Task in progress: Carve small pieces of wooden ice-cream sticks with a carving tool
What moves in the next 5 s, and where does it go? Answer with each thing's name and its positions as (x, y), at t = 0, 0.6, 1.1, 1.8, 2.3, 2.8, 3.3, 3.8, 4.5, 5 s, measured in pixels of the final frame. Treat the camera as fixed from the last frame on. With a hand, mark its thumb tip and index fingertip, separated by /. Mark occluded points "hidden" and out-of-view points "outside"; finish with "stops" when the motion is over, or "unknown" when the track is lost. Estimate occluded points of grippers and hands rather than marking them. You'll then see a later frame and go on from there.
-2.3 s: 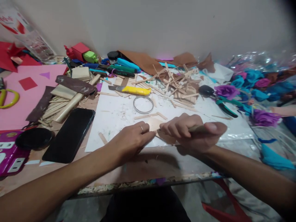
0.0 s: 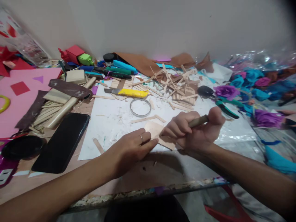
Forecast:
slim carving tool: (190, 125) (189, 132) (179, 133) (185, 124) (198, 121) (195, 124) (186, 126) (184, 122) (198, 119) (190, 127)
left hand: (150, 147)/(155, 145) (150, 147)/(154, 148) (147, 148)/(151, 151) (150, 146)/(156, 146) (150, 145)/(160, 141) (149, 146)/(161, 141) (150, 145)/(160, 143) (150, 145)/(163, 140) (154, 148)/(162, 143) (152, 148)/(160, 145)
right hand: (221, 104)/(195, 133) (207, 122)/(193, 136) (188, 126)/(188, 137) (194, 105)/(187, 131) (230, 90)/(198, 128) (225, 104)/(198, 132) (199, 98)/(189, 131) (197, 89)/(185, 128) (229, 90)/(199, 126) (209, 113)/(194, 133)

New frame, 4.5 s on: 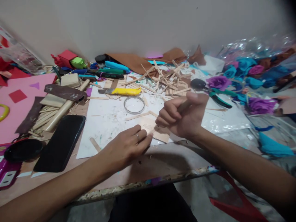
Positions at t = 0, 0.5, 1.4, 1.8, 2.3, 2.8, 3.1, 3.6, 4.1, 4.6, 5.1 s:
slim carving tool: (179, 109) (173, 118) (155, 127) (185, 110) (172, 122) (165, 123) (180, 112) (164, 108) (153, 105) stops
wooden ice-cream stick: (154, 130) hidden hidden (155, 131) (155, 131) (154, 131) (154, 131) (143, 118) (140, 114) (141, 117) (142, 119)
left hand: (147, 143)/(155, 137) (146, 143)/(154, 139) (147, 142)/(149, 144) (146, 142)/(151, 141) (147, 142)/(148, 144) (147, 141)/(151, 142) (150, 141)/(154, 139) (135, 125)/(139, 123) (140, 126)/(139, 126) (141, 130)/(141, 137) (143, 135)/(142, 142)
right hand: (202, 79)/(185, 117) (186, 102)/(181, 124) (151, 120)/(170, 130) (194, 97)/(187, 121) (174, 112)/(180, 128) (168, 110)/(175, 128) (196, 80)/(184, 120) (152, 104)/(158, 109) (138, 117)/(143, 126) (137, 125)/(143, 129) (139, 127)/(144, 129)

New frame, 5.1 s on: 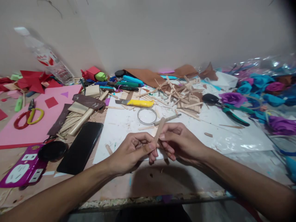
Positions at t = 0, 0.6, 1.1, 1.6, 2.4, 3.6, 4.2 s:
slim carving tool: (169, 119) (169, 119) (169, 119) (169, 119) (165, 119) (194, 121) (194, 121)
wooden ice-cream stick: (159, 131) (158, 131) (158, 131) (158, 133) (156, 138) (163, 152) (165, 152)
left hand: (160, 147)/(158, 154) (158, 142)/(155, 148) (158, 142)/(156, 147) (159, 143)/(157, 150) (152, 142)/(154, 141) (156, 155)/(163, 152) (171, 168)/(166, 145)
right hand: (157, 139)/(161, 142) (158, 136)/(160, 139) (156, 135)/(161, 140) (156, 136)/(163, 140) (167, 120)/(164, 118) (199, 98)/(197, 131) (200, 101)/(198, 134)

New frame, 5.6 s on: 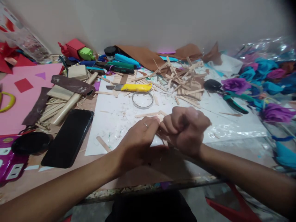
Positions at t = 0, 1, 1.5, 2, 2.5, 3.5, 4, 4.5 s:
slim carving tool: (181, 120) (188, 112) (193, 113) (189, 113) (186, 106) (189, 110) (185, 110) (166, 125)
left hand: (173, 149)/(164, 131) (160, 166)/(166, 143) (160, 170)/(169, 144) (162, 166)/(171, 146) (161, 167)/(169, 145) (160, 167)/(169, 145) (162, 167)/(170, 145) (164, 168)/(169, 147)
right hand: (192, 98)/(184, 131) (199, 90)/(191, 127) (216, 83)/(193, 125) (208, 82)/(189, 124) (195, 77)/(188, 117) (201, 79)/(190, 119) (189, 82)/(188, 120) (164, 110)/(177, 133)

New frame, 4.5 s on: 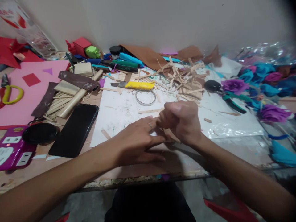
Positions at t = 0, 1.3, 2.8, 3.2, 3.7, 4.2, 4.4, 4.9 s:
slim carving tool: (169, 115) hidden (178, 101) stops
wooden ice-cream stick: (161, 131) (165, 130) (154, 112) (154, 120) (156, 123) (156, 123) (158, 122) (159, 128)
left hand: (165, 159)/(170, 141) (164, 157)/(170, 138) (156, 117)/(152, 120) (155, 120)/(152, 127) (155, 125)/(153, 132) (154, 124)/(151, 131) (156, 123)/(151, 130) (160, 126)/(152, 134)

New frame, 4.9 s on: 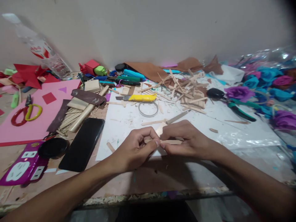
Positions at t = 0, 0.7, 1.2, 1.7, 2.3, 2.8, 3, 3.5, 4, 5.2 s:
slim carving tool: (177, 117) (177, 117) (177, 117) (177, 117) (177, 117) (177, 117) (177, 117) (177, 117) (177, 117) (188, 102)
wooden ice-cream stick: (163, 142) (159, 131) (160, 135) (159, 140) (158, 142) (158, 143) (158, 142) (158, 143) (156, 143) (160, 131)
left hand: (163, 140)/(156, 147) (158, 133)/(154, 134) (158, 136)/(156, 145) (156, 140)/(153, 149) (157, 141)/(154, 150) (157, 141)/(154, 149) (158, 141)/(153, 149) (157, 143)/(153, 150) (155, 144)/(154, 150) (158, 135)/(159, 132)
right hand: (162, 144)/(169, 149) (163, 134)/(162, 136) (164, 139)/(163, 142) (164, 145)/(167, 151) (164, 147)/(172, 151) (164, 147)/(167, 153) (164, 146)/(166, 153) (163, 146)/(168, 153) (163, 148)/(163, 152) (190, 94)/(189, 93)

